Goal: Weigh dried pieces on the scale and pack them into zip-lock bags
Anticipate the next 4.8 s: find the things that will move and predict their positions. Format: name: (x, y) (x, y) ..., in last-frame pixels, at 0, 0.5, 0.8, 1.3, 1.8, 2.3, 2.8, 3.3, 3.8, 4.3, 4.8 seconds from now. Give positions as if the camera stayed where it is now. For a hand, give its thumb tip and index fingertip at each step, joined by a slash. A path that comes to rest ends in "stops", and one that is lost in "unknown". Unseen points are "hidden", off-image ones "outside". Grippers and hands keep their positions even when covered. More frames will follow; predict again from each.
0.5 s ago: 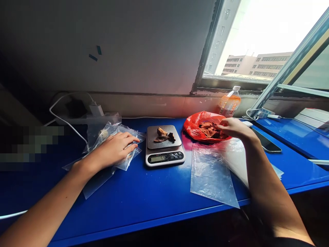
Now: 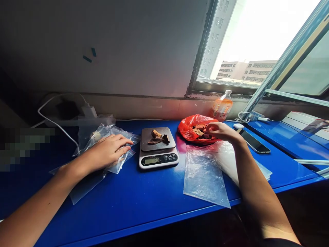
dark brown dried chunk: hidden hidden hidden hidden hidden hidden hidden hidden (209, 129) (196, 116) (171, 127)

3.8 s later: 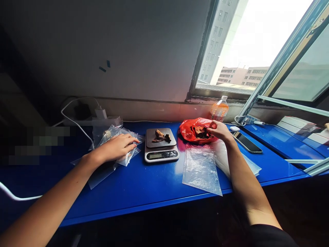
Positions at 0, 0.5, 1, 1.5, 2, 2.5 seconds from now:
dark brown dried chunk: (207, 130) (194, 118) (173, 127) (173, 126) (185, 115) (200, 133)
right hand: (209, 130)/(209, 128) (193, 117)/(198, 119) (170, 121)/(176, 125) (175, 123)/(177, 124) (191, 117)/(191, 115) (206, 125)/(203, 125)

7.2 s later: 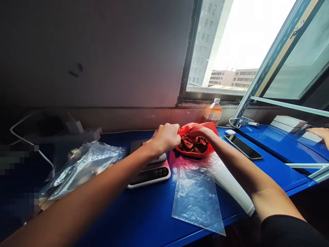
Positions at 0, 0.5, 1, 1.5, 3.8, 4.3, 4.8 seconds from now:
brown and tan dried piece: hidden hidden hidden (195, 124) (141, 155) stops
left hand: (176, 136)/(177, 136) (175, 136)/(175, 137) (169, 138)/(169, 141) (166, 142)/(169, 137) (125, 175)/(123, 179) (116, 179)/(116, 179) (118, 169)/(119, 167)

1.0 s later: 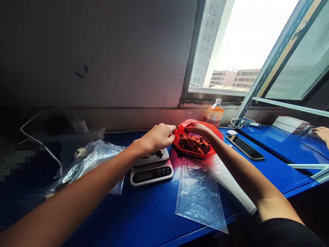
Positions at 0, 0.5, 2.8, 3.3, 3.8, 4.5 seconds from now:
brown and tan dried piece: hidden (198, 125) (145, 154) stops
left hand: (173, 138)/(173, 141) (169, 142)/(172, 137) (130, 174)/(127, 178) (120, 178)/(120, 178) (123, 167)/(124, 166) (125, 167)/(129, 166)
right hand: (185, 128)/(185, 132) (197, 125)/(194, 116) unknown

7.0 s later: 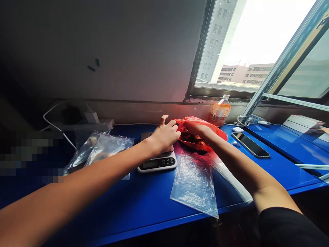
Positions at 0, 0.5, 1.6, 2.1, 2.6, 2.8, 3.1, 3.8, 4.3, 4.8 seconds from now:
empty clear zip-lock bag: (194, 183) (194, 183) (194, 183) (194, 183) (196, 190) (199, 190) (189, 183) (198, 201) (203, 200) (203, 198)
left hand: (172, 140)/(175, 138) (174, 136)/(179, 137) (126, 140)/(128, 138) (133, 147)/(136, 145) (141, 155)/(144, 152) (140, 155)/(144, 152) (132, 147)/(138, 146) (154, 145)/(153, 143) (156, 144)/(155, 141) (159, 144)/(157, 142)

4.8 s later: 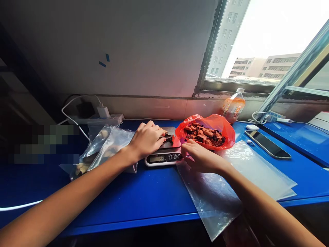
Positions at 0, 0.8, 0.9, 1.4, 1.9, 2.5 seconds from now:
left hand: (166, 138)/(164, 137) (165, 137)/(168, 132) (165, 137)/(167, 132) (157, 136)/(157, 136) (172, 137)/(176, 139) (174, 137)/(175, 141)
right hand: (187, 159)/(186, 160) (190, 138)/(189, 138) (189, 138)/(190, 139) (192, 130)/(190, 129) (199, 129)/(190, 130) (196, 126)/(192, 121)

